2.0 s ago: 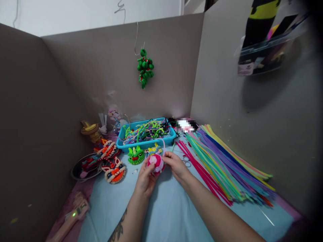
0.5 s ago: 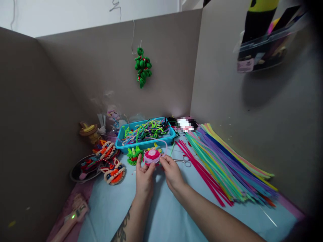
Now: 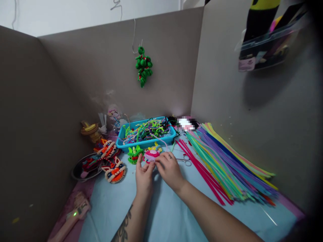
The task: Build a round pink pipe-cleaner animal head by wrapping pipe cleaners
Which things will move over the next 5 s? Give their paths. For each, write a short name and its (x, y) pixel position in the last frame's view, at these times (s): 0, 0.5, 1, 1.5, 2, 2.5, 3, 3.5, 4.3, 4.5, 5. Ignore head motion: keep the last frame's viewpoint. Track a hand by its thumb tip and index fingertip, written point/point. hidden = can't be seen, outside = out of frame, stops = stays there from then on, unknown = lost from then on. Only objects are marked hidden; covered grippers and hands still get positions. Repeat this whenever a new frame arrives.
right hand: (158, 162)/(155, 162) (157, 162)/(156, 164) (158, 161)/(156, 162) (159, 159)/(158, 160) (158, 160)/(158, 160) (160, 155)/(158, 153) (161, 154)/(159, 158) (158, 157)/(157, 161) (159, 156)/(158, 161) (159, 157)/(157, 161) (159, 156)/(156, 159)

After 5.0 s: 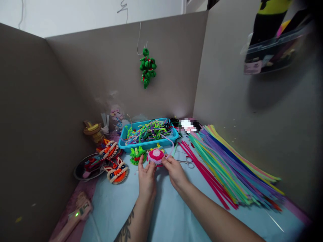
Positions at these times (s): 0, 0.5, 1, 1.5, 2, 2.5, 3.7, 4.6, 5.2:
round pink pipe-cleaner animal head: (156, 157) (156, 157) (152, 156) (150, 155) (148, 154) (150, 156) (153, 157) (150, 157) (150, 156)
left hand: (155, 161)/(144, 155) (153, 161)/(145, 155) (153, 161)/(143, 155) (147, 159)/(144, 154) (144, 159)/(141, 154) (144, 160)/(143, 156) (150, 161)/(147, 155) (151, 161)/(144, 158) (147, 161)/(144, 158)
right hand: (162, 157)/(160, 160) (162, 157)/(160, 162) (165, 155)/(164, 158) (171, 155)/(167, 149) (177, 150)/(175, 148) (176, 152)/(172, 148) (164, 158)/(164, 158) (152, 172)/(148, 171) (143, 215)/(142, 219)

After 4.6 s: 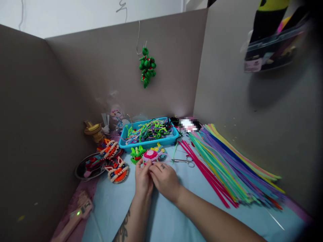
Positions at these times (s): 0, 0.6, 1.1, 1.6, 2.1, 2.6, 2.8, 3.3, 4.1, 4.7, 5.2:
left hand: (151, 160)/(144, 158) (148, 160)/(144, 157) (152, 160)/(145, 157) (154, 161)/(146, 157) (153, 160)/(146, 157) (153, 160)/(146, 157) (153, 161)/(146, 157) (155, 160)/(147, 157) (152, 160)/(145, 157) (152, 160)/(146, 158) (157, 161)/(151, 157)
right hand: (152, 171)/(148, 170) (143, 213)/(142, 218) (159, 162)/(159, 163) (161, 159)/(162, 158) (161, 158)/(163, 155) (160, 159)/(158, 158) (159, 160)/(157, 159) (160, 159)/(163, 159) (157, 168)/(154, 164) (159, 161)/(160, 160) (160, 160)/(162, 159)

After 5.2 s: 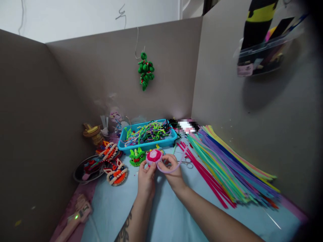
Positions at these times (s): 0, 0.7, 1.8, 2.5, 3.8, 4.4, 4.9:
round pink pipe-cleaner animal head: (154, 157) (155, 159) (155, 158) (154, 157) (153, 170) (154, 169) (156, 163)
left hand: (155, 163)/(150, 160) (156, 164)/(149, 161) (155, 164)/(148, 161) (154, 163)/(147, 157) (149, 160)/(154, 160) (148, 160)/(153, 158) (154, 166)/(149, 155)
right hand: (159, 163)/(160, 161) (159, 163)/(160, 165) (160, 159)/(159, 163) (159, 160)/(157, 159) (156, 170)/(157, 167) (155, 170)/(157, 168) (162, 161)/(161, 153)

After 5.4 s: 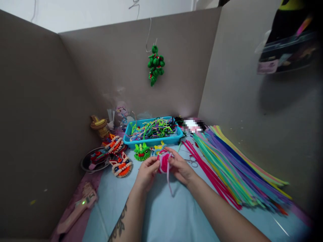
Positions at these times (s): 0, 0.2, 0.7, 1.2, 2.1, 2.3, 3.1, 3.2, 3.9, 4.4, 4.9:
round pink pipe-cleaner animal head: (164, 162) (166, 166) (169, 168) (169, 163) (168, 162) (168, 161) (168, 180) stops
left hand: (161, 162)/(161, 160) (160, 163)/(160, 163) (159, 164)/(158, 159) (161, 168)/(158, 158) (159, 161)/(152, 150) (159, 159)/(151, 152) (161, 171)/(160, 166) (160, 171)/(159, 166) (158, 173)/(157, 164) (158, 174)/(159, 165) (158, 178)/(156, 166)
right hand: (169, 157)/(166, 148) (169, 166)/(164, 156) (178, 167)/(169, 157) (175, 163)/(168, 153) (176, 160)/(169, 151) (175, 162)/(169, 151) (176, 183)/(168, 171) (175, 183)/(168, 170) (176, 183)/(168, 171) (176, 181)/(168, 170) (176, 184)/(167, 172)

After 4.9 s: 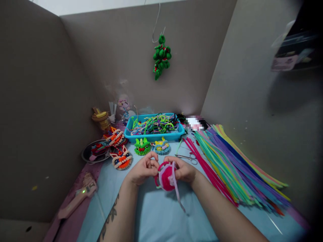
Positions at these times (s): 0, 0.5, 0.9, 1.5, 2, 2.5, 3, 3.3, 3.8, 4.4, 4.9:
round pink pipe-cleaner animal head: (167, 176) (167, 179) (167, 182) (168, 174) (165, 166) (162, 152) (159, 156) (160, 158) stops
left hand: (158, 172)/(157, 161) (158, 176)/(155, 164) (158, 183)/(156, 169) (159, 170)/(154, 160) (157, 158)/(153, 153) (165, 162)/(161, 146) (166, 163)/(159, 147) (167, 163)/(162, 149) (162, 157)/(162, 152) (162, 158)/(163, 153) (162, 157)/(162, 150)
right hand: (175, 179)/(167, 167) (175, 181)/(167, 170) (177, 185)/(166, 173) (177, 176)/(170, 166) (170, 166)/(167, 158) (169, 154)/(164, 145) (164, 157)/(167, 150) (165, 156)/(169, 151) (164, 158)/(164, 158) (164, 158)/(166, 160) (165, 156)/(167, 157)

